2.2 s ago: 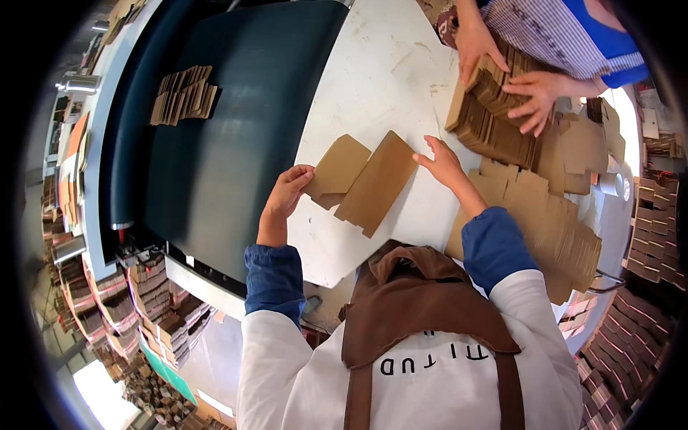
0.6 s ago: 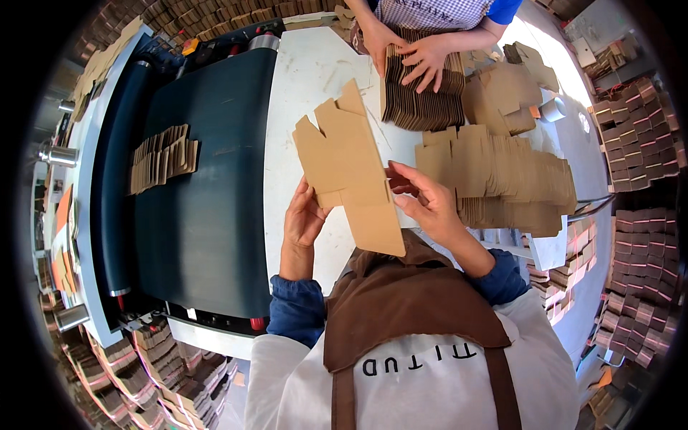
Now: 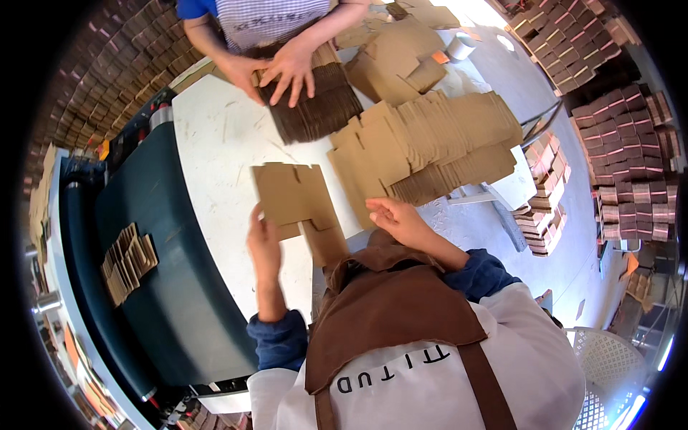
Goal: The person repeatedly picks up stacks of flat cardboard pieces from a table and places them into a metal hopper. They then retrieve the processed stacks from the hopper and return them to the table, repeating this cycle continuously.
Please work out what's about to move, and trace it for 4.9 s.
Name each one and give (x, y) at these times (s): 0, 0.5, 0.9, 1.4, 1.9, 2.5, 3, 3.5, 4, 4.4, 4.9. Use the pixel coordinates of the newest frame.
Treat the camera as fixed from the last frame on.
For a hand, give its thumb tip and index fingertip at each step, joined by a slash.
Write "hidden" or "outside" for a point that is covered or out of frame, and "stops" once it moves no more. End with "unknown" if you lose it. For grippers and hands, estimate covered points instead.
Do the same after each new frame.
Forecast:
flat folded cardboard blank: (300, 206) (345, 177) hidden hidden hidden hidden hidden hidden hidden hidden hidden
large stack of cardboard blanks: (428, 148) (439, 146) (416, 152) (433, 143) (446, 138) (447, 126) (439, 128) (440, 126) stops
left hand: (275, 220)/(266, 204) (349, 178)/(325, 174) (324, 176)/(314, 181) (371, 152)/(368, 155) (390, 142)/(383, 143) (397, 124)/(378, 120) (381, 132)/(368, 131) (384, 129)/(370, 129) stops
right hand: (374, 217)/(370, 202) (500, 133)/(507, 123) (476, 133)/(468, 128) (489, 126)/(476, 129) (496, 119)/(484, 121) (490, 126)/(482, 116) (485, 127)/(481, 119) (484, 128)/(483, 112) (487, 128)/(486, 110) (490, 127)/(487, 118) (480, 125)/(488, 116)

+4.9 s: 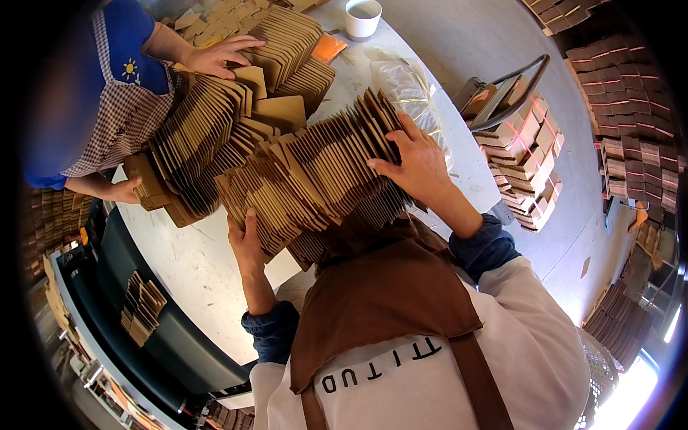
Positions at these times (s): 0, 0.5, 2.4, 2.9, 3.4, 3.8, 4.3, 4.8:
large stack of cardboard blanks: (318, 178) (319, 178) (332, 175) stops
left hand: (249, 208)/(246, 200) (249, 208)/(246, 200) (256, 198)/(247, 195) stops
right hand: (373, 164)/(393, 137) (385, 155)/(389, 135) (377, 152)/(379, 142) (361, 163)/(378, 141) (379, 153)/(376, 146) (368, 157)/(373, 148) (350, 168)/(373, 143) (356, 161)/(373, 141)

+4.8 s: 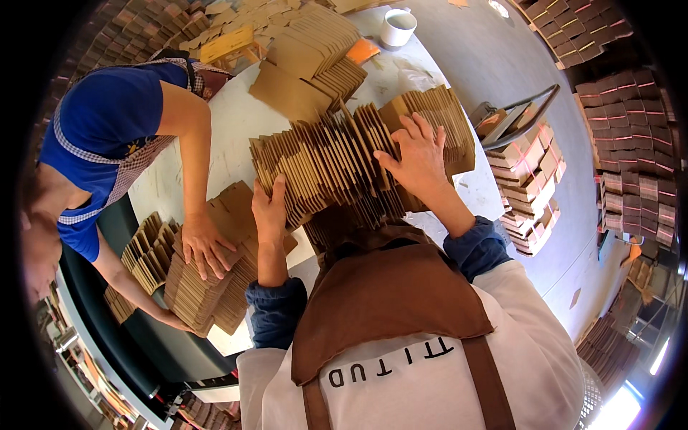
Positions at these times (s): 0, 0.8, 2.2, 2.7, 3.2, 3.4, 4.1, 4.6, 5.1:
right hand: (380, 155)/(397, 139) (387, 146)/(392, 136) (345, 166)/(371, 139) (357, 157)/(366, 133) (326, 168)/(356, 140) (317, 172)/(349, 140) (355, 155)/(351, 145) (310, 179)/(324, 133) (357, 161)/(349, 153)

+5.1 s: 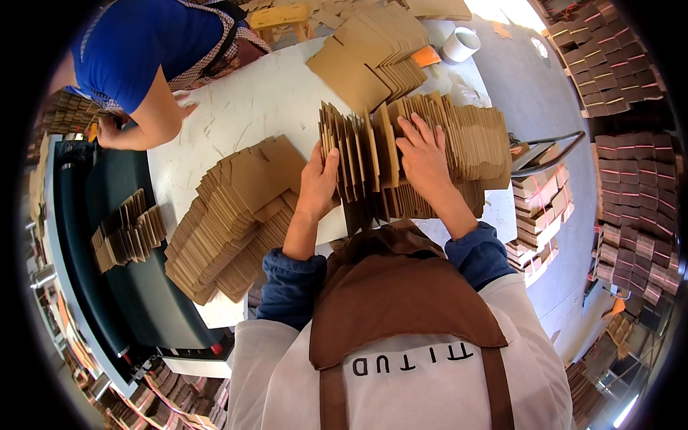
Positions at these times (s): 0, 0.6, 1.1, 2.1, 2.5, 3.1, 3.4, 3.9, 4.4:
large stack of cardboard blanks: (413, 158) (419, 158) (435, 156) (414, 163) (404, 160) (411, 155) (404, 161) (402, 166) (344, 254)
thin bunch of cardboard blanks: hidden (337, 144) (290, 120) (335, 76) (335, 76) (335, 76) (335, 76) (335, 76) hidden
left hand: (334, 150)/(329, 140) (350, 162)/(322, 135) (271, 107)/(254, 92) (328, 184)/(297, 166) (343, 170)/(342, 162) (378, 144)/(324, 115) (359, 207)/(330, 150) (382, 216)/(364, 177) (360, 313)/(333, 291)
right hand: (407, 154)/(401, 145) (379, 151)/(395, 121) (390, 158)/(393, 128) (498, 150)/(493, 149) (467, 156)/(471, 142) (440, 144)/(469, 113) (471, 152)/(463, 144) (468, 158)/(455, 146) (415, 189)/(387, 171)

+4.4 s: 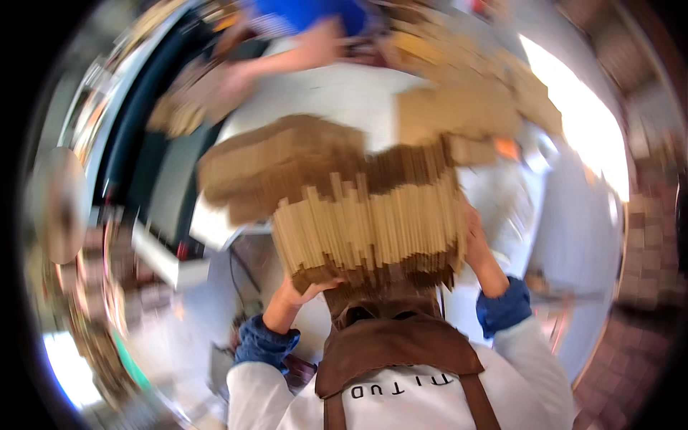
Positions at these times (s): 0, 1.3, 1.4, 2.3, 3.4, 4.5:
large stack of cardboard blanks: (371, 224) (241, 389) (253, 387) (255, 385) (231, 393) (227, 395)
left hand: (340, 285)/(334, 251) (249, 424)/(260, 416) (261, 421)/(269, 412) (267, 407)/(276, 399) (244, 403)/(257, 397) (251, 401)/(263, 396)
right hand: (462, 212)/(448, 190) (214, 374)/(221, 371) (226, 374)/(233, 366) (229, 385)/(234, 373) (228, 416)/(224, 411) (202, 410)/(202, 406)

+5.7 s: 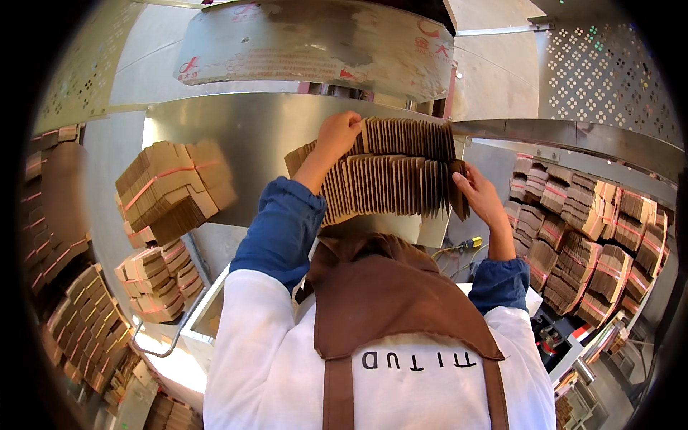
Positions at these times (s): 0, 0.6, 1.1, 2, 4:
large stack of cardboard blanks: (385, 172) (391, 171) (388, 172) (396, 177) (412, 168)
half stack of cardboard blanks: hidden (323, 182) (327, 182) (313, 183) (315, 170)
left hand: (360, 123)/(357, 120) (361, 134)/(356, 136) (309, 162)/(306, 161) (289, 172)/(289, 161) (259, 181)/(256, 159)
right hand: (457, 175)/(463, 162) (460, 165)/(461, 156) (431, 145)/(432, 128) (366, 154)/(361, 126) (454, 143)/(452, 146)

